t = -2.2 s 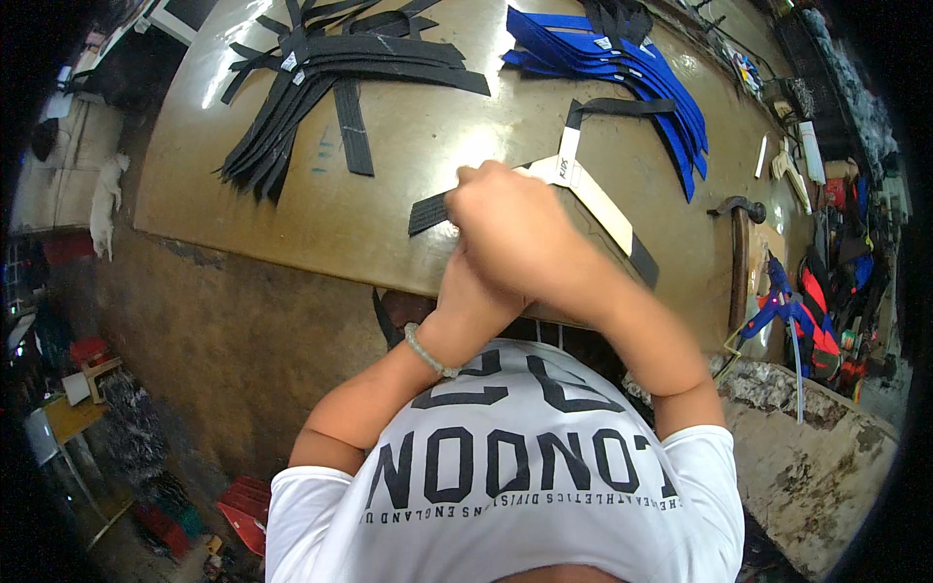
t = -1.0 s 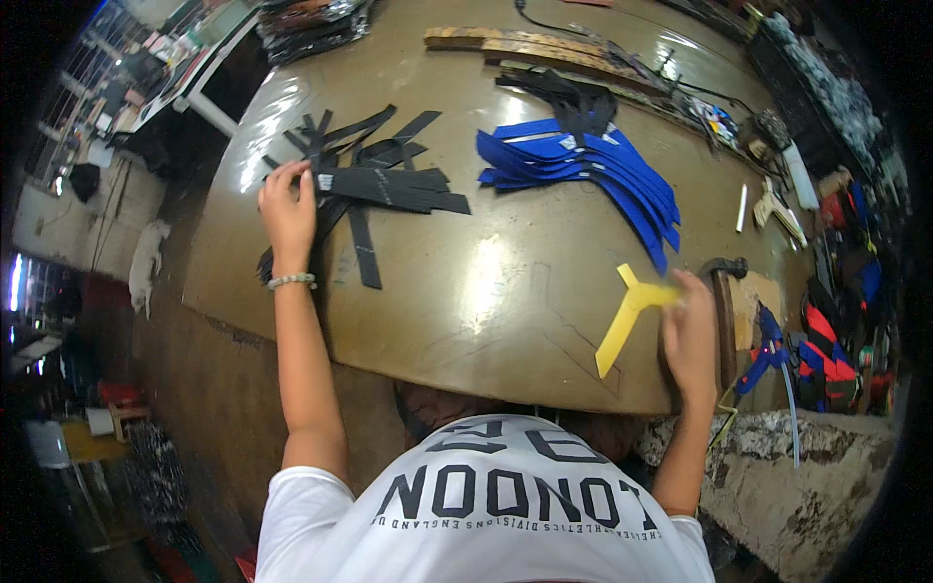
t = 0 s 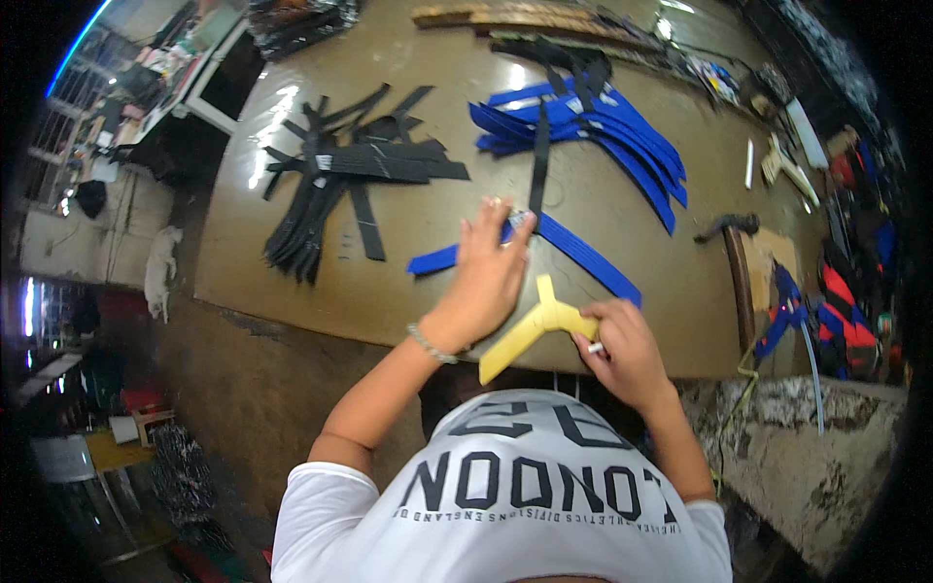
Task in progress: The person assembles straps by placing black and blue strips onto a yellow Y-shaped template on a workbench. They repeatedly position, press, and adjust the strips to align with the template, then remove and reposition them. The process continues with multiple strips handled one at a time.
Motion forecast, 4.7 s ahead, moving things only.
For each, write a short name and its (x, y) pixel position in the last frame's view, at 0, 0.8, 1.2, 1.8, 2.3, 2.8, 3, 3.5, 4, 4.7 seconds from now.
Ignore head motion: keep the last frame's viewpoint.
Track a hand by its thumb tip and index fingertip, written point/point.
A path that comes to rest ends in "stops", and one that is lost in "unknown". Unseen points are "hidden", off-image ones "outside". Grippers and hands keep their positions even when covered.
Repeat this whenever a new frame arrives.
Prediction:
yellow and cream Y-shaped template: (550, 313) (536, 248) (538, 245) (531, 245) (531, 247) (522, 257) (521, 254) (527, 251) (546, 246) (549, 245)
white chalk stick: (596, 347) (572, 299) (570, 293) hidden hidden hidden hidden hidden hidden hidden
blue and black Y-shaped strap: (531, 222) (541, 200) stops
left hand: (514, 249)/(525, 212) (487, 285)/(497, 265) (523, 276)/(519, 261) (578, 281)/(533, 238) (580, 289)/(538, 244) (582, 298)/(540, 244) (581, 297)/(537, 246) (544, 313)/(514, 266) (542, 323)/(529, 284) (545, 322)/(527, 277)
right hand: (578, 341)/(597, 333) (562, 284)/(575, 284) (561, 280)/(574, 274) (609, 295)/(610, 283) (584, 242)/(579, 227) (551, 239)/(543, 219) (551, 234)/(545, 214) (531, 228)/(522, 219) (471, 288)/(475, 280) (473, 301)/(476, 294)

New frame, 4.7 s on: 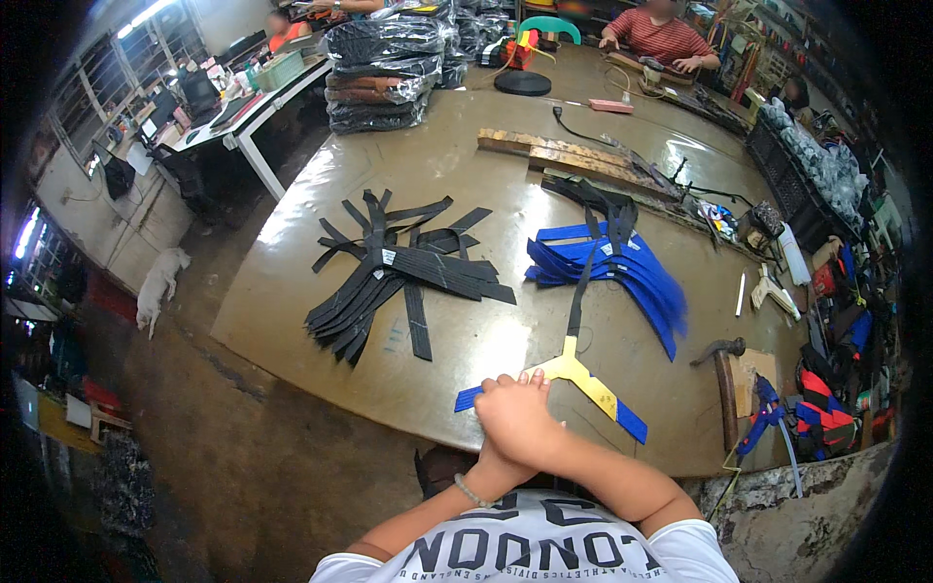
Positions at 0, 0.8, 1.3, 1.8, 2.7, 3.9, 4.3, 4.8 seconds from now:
yellow and cream Y-shaped template: (569, 366) (666, 382) (670, 374) (660, 385) (589, 407) (586, 352) (573, 349) (576, 351)
white chalk stick: hidden (681, 395) (684, 388) (673, 413) (610, 425) (613, 374) (661, 363) (634, 388)
blue and black Y-shaped strap: (571, 331) (573, 378) (378, 238) stops
blue and black Y-shaped strap: (618, 255) (618, 255) (618, 255) (608, 254) (598, 316) stops
left hand: (558, 431)/(546, 392) (563, 388)/(567, 363) (370, 236)/(369, 231) (604, 252)/(606, 230) (561, 351)/(566, 330) (548, 378)/(550, 367) (585, 372)/(571, 348) (610, 386)/(575, 343)
right hand: (497, 408)/(499, 402) (658, 394)/(667, 406) (674, 393)/(686, 386) (662, 415)/(675, 415) (602, 424)/(617, 408) (595, 379)/(604, 363) (652, 368)/(651, 367) (635, 402)/(636, 396)

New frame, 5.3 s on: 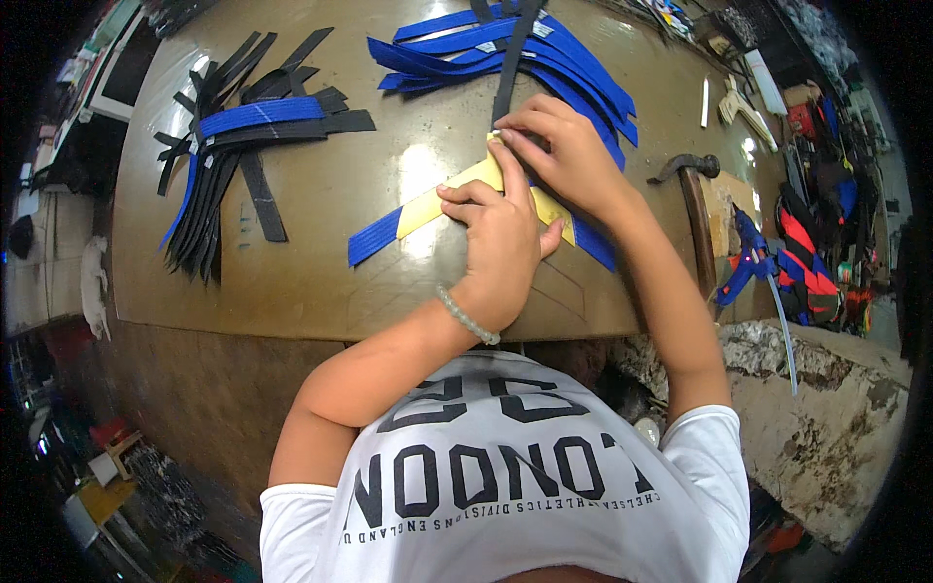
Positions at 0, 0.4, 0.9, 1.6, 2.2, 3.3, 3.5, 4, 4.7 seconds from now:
yellow and cream Y-shaped template: (488, 175) (489, 173) (484, 175) (501, 166) (624, 191) (543, 208) (514, 242) (496, 178) (519, 192)
white chalk stick: (496, 133) (488, 137) (478, 143) hidden hidden (580, 225) (549, 260) (527, 198) (574, 197)
blue and black Y-shaped strap: (500, 112) (500, 112) (500, 112) (500, 112) (542, 206) (190, 135) stops
blue and black Y-shaped strap: (504, 50) (504, 50) (504, 50) (504, 50) (504, 50) (510, 28) (534, 11) (500, 131) (500, 131)
left hand: (546, 218)/(489, 150) (547, 218)/(486, 158) (530, 259)/(483, 197) (516, 259)/(490, 199) (498, 210)/(497, 188) (507, 33)/(517, 12) (515, 25)/(532, 1) (453, 207)/(460, 176) (478, 211)/(480, 187)
right hand: (513, 141)/(509, 130) (526, 142)/(513, 129) (480, 155)/(486, 149) (439, 220)/(437, 207) (631, 216)/(649, 239) (570, 233)/(581, 215) (545, 263)/(561, 252) (523, 209)/(536, 198) (567, 202)/(563, 201)

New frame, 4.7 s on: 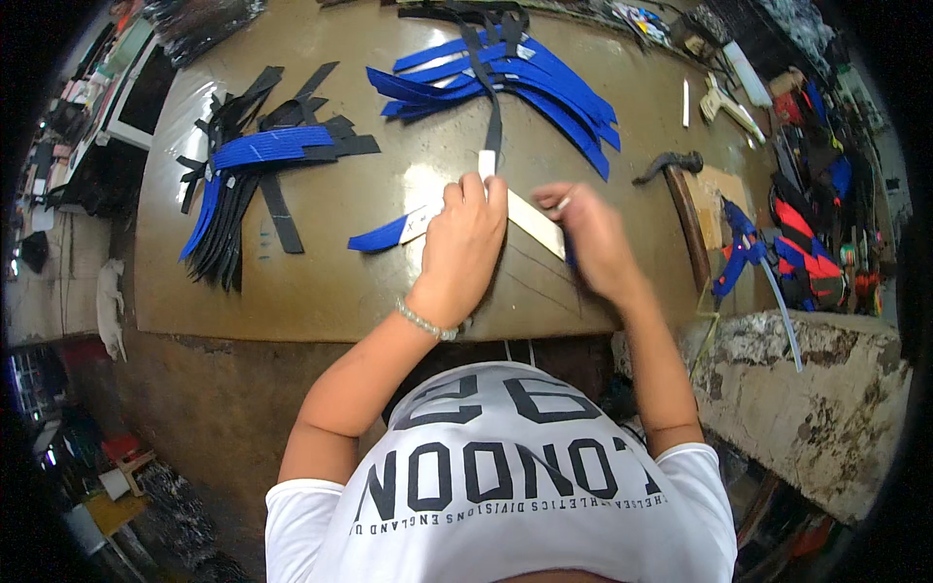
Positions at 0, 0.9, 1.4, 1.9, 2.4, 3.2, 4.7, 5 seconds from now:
yellow and cream Y-shaped template: (513, 203) (483, 189) (486, 191) (487, 189) (488, 189) (493, 189) (578, 200) (571, 203)
white chalk stick: (563, 203) (566, 252) (498, 151) (514, 138) (488, 156) hidden (612, 220) (602, 226)
blue and black Y-shaped strap: (491, 146) (491, 146) (491, 146) (491, 146) (491, 146) (491, 146) (190, 139) (220, 149)
left hand: (477, 222)/(477, 200) (544, 248)/(483, 182) (551, 258)/(494, 188) (553, 258)/(495, 184) (526, 289)/(474, 217) (507, 274)/(478, 217) (185, 157)/(187, 144) (239, 100)/(244, 82)
right hand: (556, 206)/(554, 207) (574, 253)/(573, 242) (517, 159)/(511, 150) (519, 161)/(506, 152) (504, 171)/(501, 163) (418, 237)/(428, 234) (588, 225)/(599, 204) (583, 228)/(595, 225)

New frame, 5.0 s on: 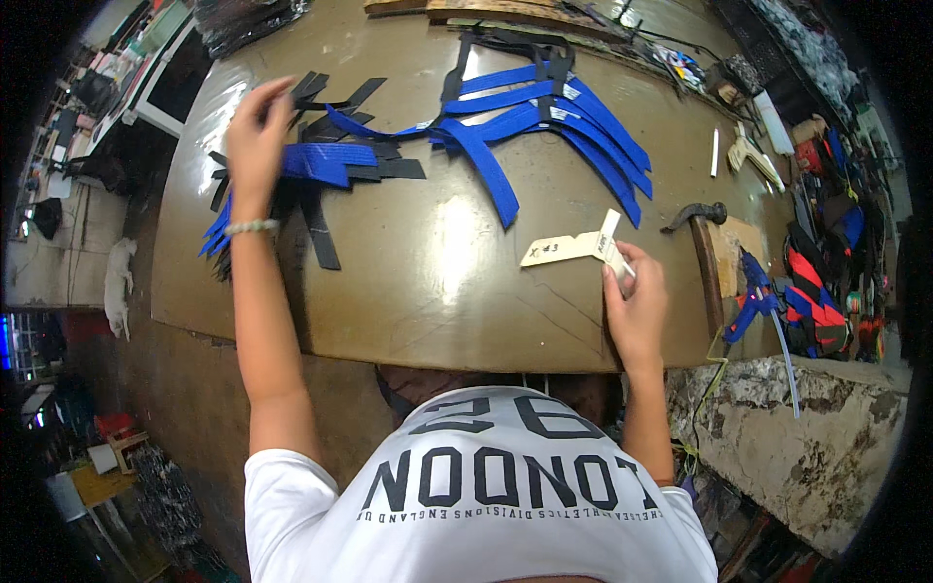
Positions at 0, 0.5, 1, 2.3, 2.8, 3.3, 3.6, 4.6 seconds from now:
yellow and cream Y-shaped template: (601, 245) (621, 269) (606, 273) (538, 220) (543, 220) (541, 218) (527, 217) (533, 217)
white chalk stick: (628, 270) (650, 296) (643, 307) (568, 236) (576, 259) (575, 260) (652, 251) (539, 184)
blue and black Y-shaped strap: (443, 125) (442, 130) (560, 34) (544, 176) stops
left hand: (283, 104)/(289, 86) (402, 139)/(407, 115) (473, 74)/(498, 29) (474, 220)/(474, 203) (491, 263)/(493, 240) (504, 262)/(503, 244) (560, 244)/(529, 210) (579, 267)/(536, 205)
right hand: (610, 270)/(621, 268) (630, 292)/(641, 270) (610, 299)/(620, 306) (556, 248)/(577, 243) (570, 264)/(577, 240) (562, 258)/(572, 233) (643, 247)/(628, 250) (566, 194)/(554, 180)

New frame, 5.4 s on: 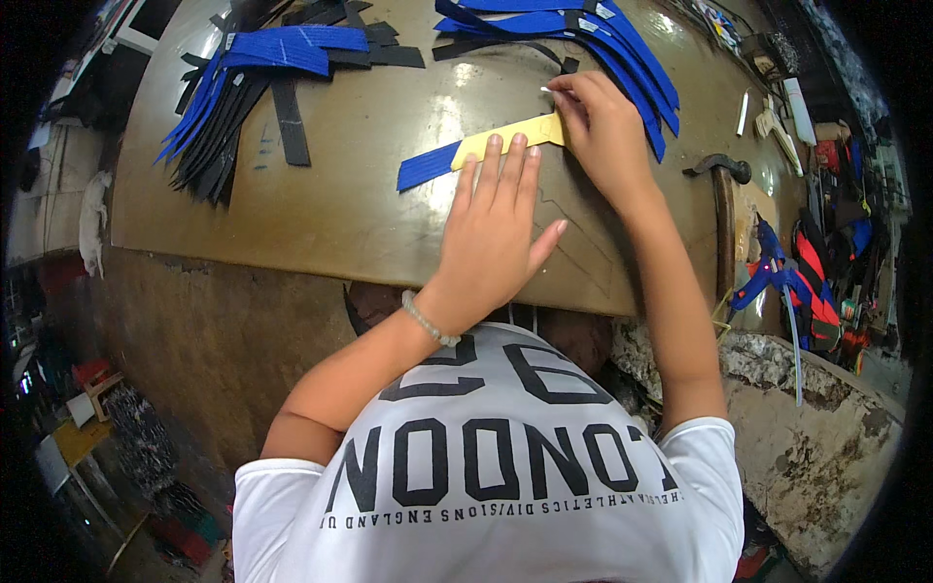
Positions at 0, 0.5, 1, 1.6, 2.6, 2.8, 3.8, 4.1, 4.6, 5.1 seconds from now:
yellow and cream Y-shaped template: (548, 128) (560, 128) (560, 132) (609, 185) (519, 219) (525, 204) (520, 139) (521, 143) (523, 141) (529, 146)
white chalk stick: (545, 90) (573, 124) (598, 159) (649, 224) (554, 254) (552, 253) (651, 183) (607, 210) (604, 151) (555, 108)
blue and black Y-shaped strap: (567, 70) (567, 70) (572, 91) (376, 32) (222, 58) stops
blue and black Y-shaped strap: (571, 22) (571, 22) (571, 22) (571, 22) (596, 16) (540, 140) (548, 98) stops
left hand: (570, 225)/(539, 153) (560, 247)/(552, 173) (534, 163)/(526, 122) (323, 48)/(329, 40) (570, 47)/(579, 25) (488, 144)/(497, 126) (533, 172)/(520, 144) (569, 209)/(530, 133) (575, 217)/(532, 143) (580, 221)/(539, 142)
right hand: (549, 95)/(548, 85) (471, 175)/(470, 164) (577, 166)/(600, 152) (626, 215)/(636, 243) (546, 245)/(572, 249) (548, 233)/(571, 235) (636, 176)/(621, 184) (609, 220)/(615, 215) (611, 167)/(611, 158) (572, 132)/(562, 112)

